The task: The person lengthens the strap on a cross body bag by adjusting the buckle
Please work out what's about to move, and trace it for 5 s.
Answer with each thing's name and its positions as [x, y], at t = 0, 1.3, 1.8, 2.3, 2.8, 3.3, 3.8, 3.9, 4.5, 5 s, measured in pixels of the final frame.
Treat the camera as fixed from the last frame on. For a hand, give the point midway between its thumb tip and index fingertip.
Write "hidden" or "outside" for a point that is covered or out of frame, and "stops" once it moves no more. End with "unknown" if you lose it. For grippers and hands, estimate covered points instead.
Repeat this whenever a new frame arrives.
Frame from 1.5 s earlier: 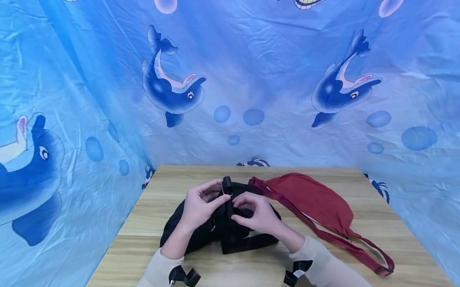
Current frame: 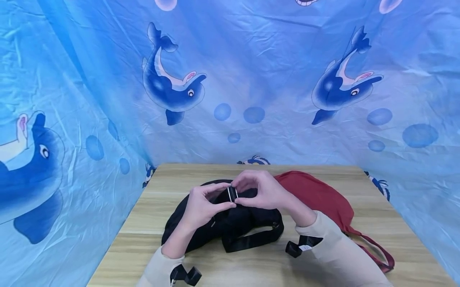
black cross body bag: [218, 215] [220, 202] [221, 206] stops
red cross body bag: [313, 200] [313, 200] [313, 200] [311, 198] [305, 199] [296, 193] [285, 192] stops
right hand: [229, 196] [299, 188] [288, 201] [322, 221] [297, 210] [308, 194] [283, 190] [282, 190] [277, 194] [281, 187]

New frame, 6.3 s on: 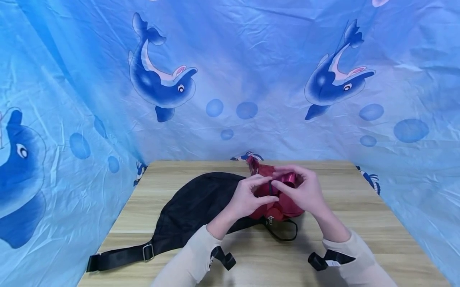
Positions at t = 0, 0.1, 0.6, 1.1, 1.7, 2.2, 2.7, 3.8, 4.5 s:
left hand: [273, 189] [273, 188] [276, 191] [275, 188] [274, 183] [270, 181] [270, 182] [274, 185] [274, 178]
right hand: [272, 177] [274, 175] [274, 180] [274, 195] [275, 196] [271, 198] [273, 199] [275, 183] [279, 172]

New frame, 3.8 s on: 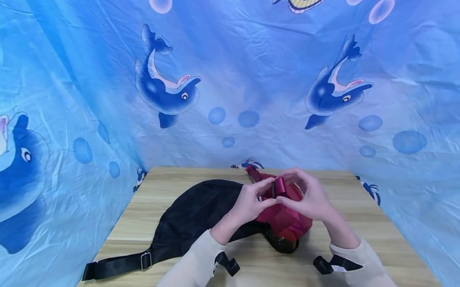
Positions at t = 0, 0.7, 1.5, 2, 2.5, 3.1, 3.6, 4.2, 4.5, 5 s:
right hand: [278, 189] [282, 178] [279, 179] [278, 198] [277, 203] [273, 202] [273, 204] [277, 194] [280, 187] [278, 185]

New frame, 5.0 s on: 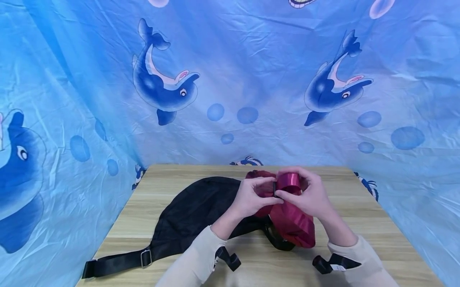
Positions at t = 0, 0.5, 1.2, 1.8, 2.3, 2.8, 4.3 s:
left hand: [278, 192] [275, 187] [278, 189] [270, 182] [277, 186] [274, 185] [277, 195]
right hand: [278, 182] [275, 191] [274, 199] [281, 204] [270, 198] [272, 199] [277, 197]

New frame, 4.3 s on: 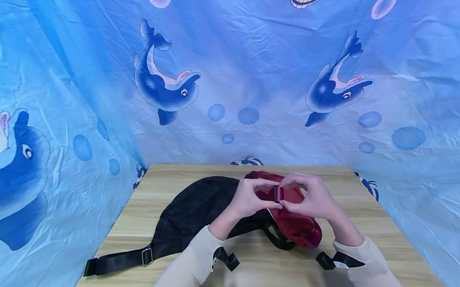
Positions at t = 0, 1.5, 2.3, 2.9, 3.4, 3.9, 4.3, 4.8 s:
left hand: [277, 194] [278, 191] [277, 187] [275, 185] [274, 185] [275, 186] [277, 187] [279, 191]
right hand: [277, 197] [283, 177] [273, 196] [273, 203] [274, 204] [273, 203] [280, 193] [283, 191]

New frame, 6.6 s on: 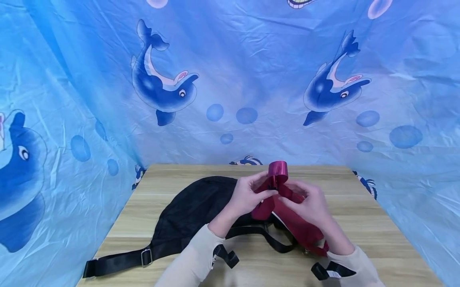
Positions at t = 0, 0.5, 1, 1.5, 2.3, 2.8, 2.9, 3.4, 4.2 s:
right hand: [278, 193] [276, 195] [275, 195] [279, 195] [275, 188] [282, 187] [278, 185] [276, 183] [280, 181]

